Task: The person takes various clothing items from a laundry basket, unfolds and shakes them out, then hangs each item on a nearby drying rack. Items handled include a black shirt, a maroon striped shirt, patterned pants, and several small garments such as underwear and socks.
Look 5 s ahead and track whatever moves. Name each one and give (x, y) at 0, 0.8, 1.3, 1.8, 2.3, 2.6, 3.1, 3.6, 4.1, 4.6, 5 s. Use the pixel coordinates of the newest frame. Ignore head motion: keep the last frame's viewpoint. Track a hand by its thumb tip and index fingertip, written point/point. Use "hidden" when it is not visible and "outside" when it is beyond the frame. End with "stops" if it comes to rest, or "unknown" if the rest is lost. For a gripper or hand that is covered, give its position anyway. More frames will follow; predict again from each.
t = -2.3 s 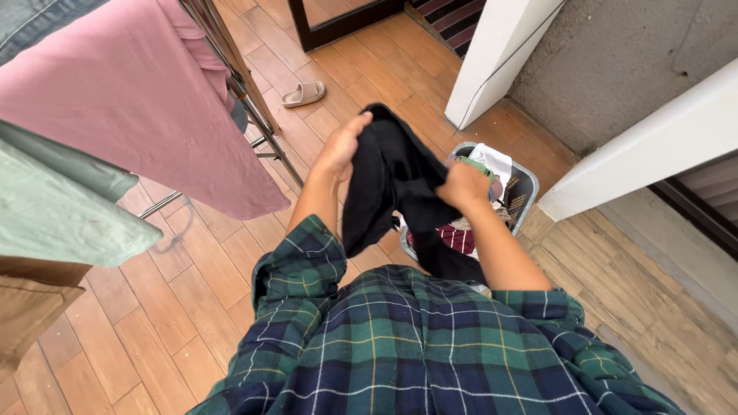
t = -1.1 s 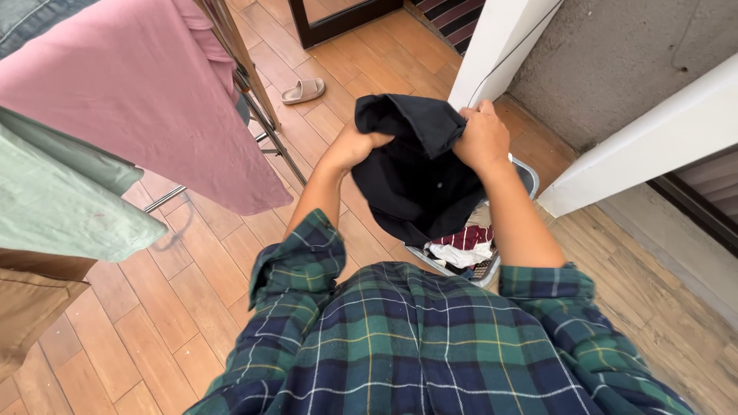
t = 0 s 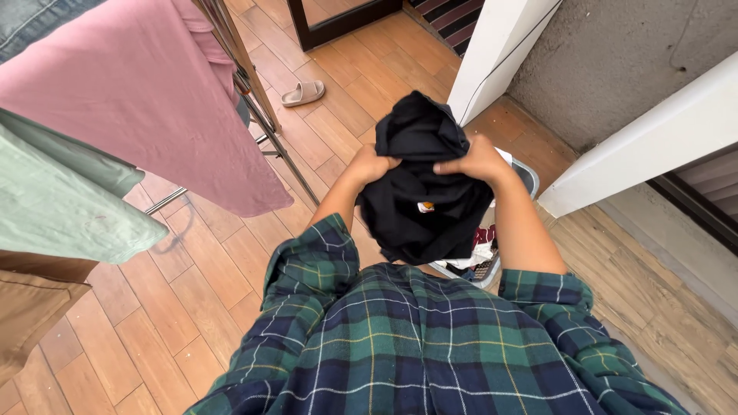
black shirt: (421, 184) (412, 181) (393, 182) (410, 181) (408, 186) (419, 198) (418, 194) (414, 188) (418, 187) (413, 193) (399, 182)
left hand: (402, 161)/(394, 153) (409, 166)/(395, 153) (401, 153)/(388, 145) (395, 171)/(391, 160) (399, 160)/(397, 152) (439, 176)/(432, 161) (431, 169)/(427, 153) (413, 152)/(408, 146) (428, 167)/(422, 153) (408, 160)/(408, 156) (378, 148)/(367, 151)
right hand: (435, 169)/(447, 148) (431, 172)/(457, 121) (421, 177)/(404, 172) (411, 159)/(429, 134) (414, 164)/(430, 148) (437, 154)/(452, 140) (440, 150)/(449, 141) (426, 161)/(437, 151) (447, 172)/(445, 144) (440, 150)/(450, 135) (513, 87)/(500, 102)

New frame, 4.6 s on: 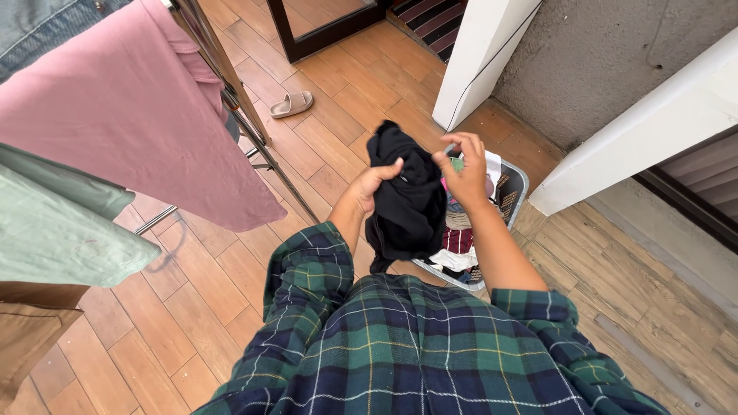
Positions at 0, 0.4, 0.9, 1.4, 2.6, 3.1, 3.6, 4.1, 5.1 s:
black shirt: (407, 196) (393, 186) (393, 161) (428, 162) (406, 197) (410, 200) (409, 201) (408, 198) (418, 191)
left hand: (401, 164)/(402, 160) (371, 154)/(361, 157) (412, 185)/(411, 143) (383, 153)/(389, 131) (386, 148)/(385, 136) (381, 154)/(380, 144) (389, 169)/(392, 160) (392, 170)/(394, 159) (421, 187)/(405, 161)
right hand: (431, 153)/(440, 138) (498, 89)/(487, 104) (403, 174)/(412, 149) (451, 155)/(502, 77) (418, 200)/(420, 161) (417, 189)/(425, 152) (426, 160)/(431, 164) (410, 181)/(429, 148) (423, 159)/(426, 152)

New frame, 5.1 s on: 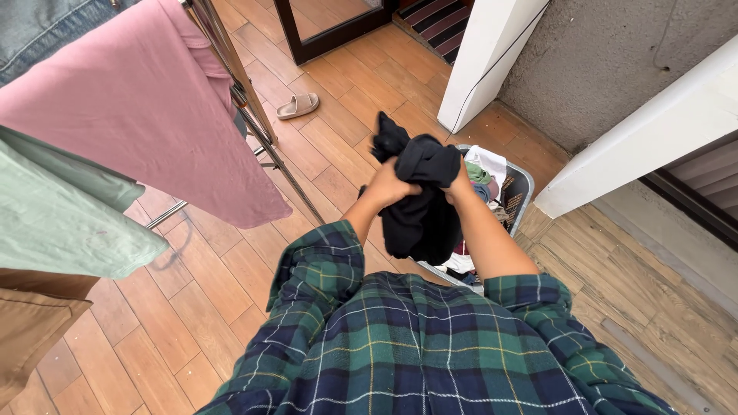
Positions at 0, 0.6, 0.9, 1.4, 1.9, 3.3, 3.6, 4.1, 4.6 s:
black shirt: (420, 194) (422, 195) (408, 199) (408, 192) (397, 192) (407, 171) (426, 179) (441, 140) (403, 172)
left hand: (422, 190)/(407, 164) (404, 180)/(403, 154) (408, 173)/(413, 153) (402, 161)/(402, 148) (390, 151)/(398, 159) (292, 95)/(287, 108) (393, 213)/(387, 209) (418, 173)/(400, 158) (414, 135)/(404, 145)
right hand: (425, 162)/(428, 155) (429, 161)/(427, 149) (427, 167)/(424, 151) (430, 168)/(425, 148) (417, 162)/(420, 164) (484, 118)/(484, 126) (458, 107)/(458, 107) (486, 103)/(495, 46) (420, 193)/(435, 151)

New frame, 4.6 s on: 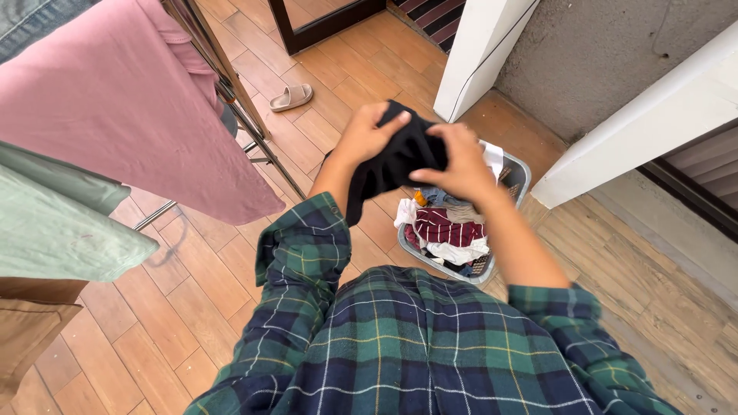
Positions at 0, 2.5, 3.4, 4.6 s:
black shirt: (394, 156) (494, 73) (407, 187) (406, 183)
left hand: (406, 117)/(396, 128) (369, 113)/(373, 111) (356, 124)/(348, 128) (407, 161)/(405, 144)
right hand: (412, 177)/(427, 134) (571, 141)/(575, 136) (486, 139)/(493, 131) (408, 173)/(410, 171)

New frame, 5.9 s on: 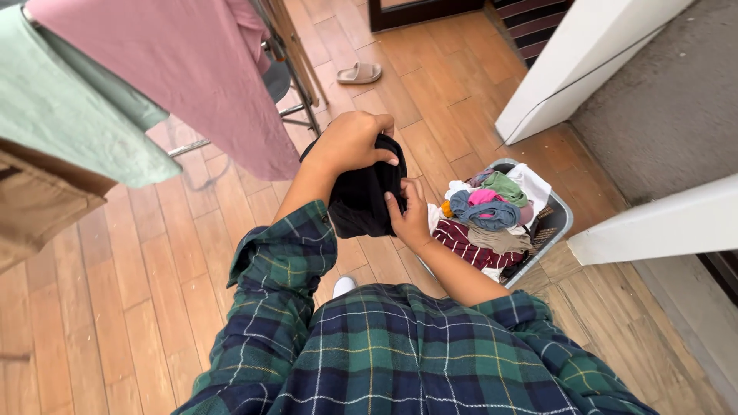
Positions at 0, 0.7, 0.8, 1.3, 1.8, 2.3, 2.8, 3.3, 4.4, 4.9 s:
black shirt: (366, 194) (316, 218) (293, 219) (234, 227) (197, 244) (225, 251) (231, 292) (107, 243) outside outside
left hand: (389, 159)/(384, 136) (284, 206)/(281, 182) (254, 212)/(248, 191) (148, 233)/(150, 215) (133, 243)/(122, 251) (146, 263)/(157, 262) (201, 285)/(212, 268) outside outside outside
right hand: (388, 191)/(393, 187) (374, 190)/(372, 183) (369, 183)/(364, 176) (316, 186)/(295, 175) (296, 183)/(275, 168) (332, 192)/(310, 185) (235, 284)/(251, 268) (116, 225)/(111, 204) outside outside

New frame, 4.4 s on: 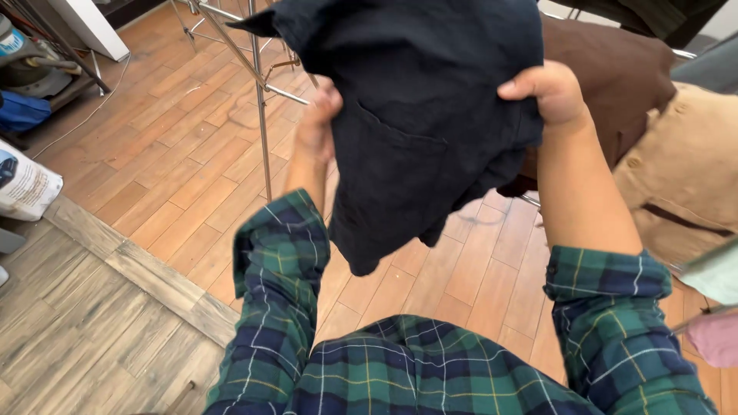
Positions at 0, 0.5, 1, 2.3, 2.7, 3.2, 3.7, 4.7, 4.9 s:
black shirt: (415, 115) (402, 91) (423, 108) (507, 288) hidden hidden hidden hidden hidden
left hand: (344, 104)/(347, 77) outside (394, 31)/(381, 28) outside outside outside outside outside outside
right hand: (512, 98)/(475, 52) (501, 12)/(506, 8) (455, 89)/(460, 57) outside outside outside outside outside outside

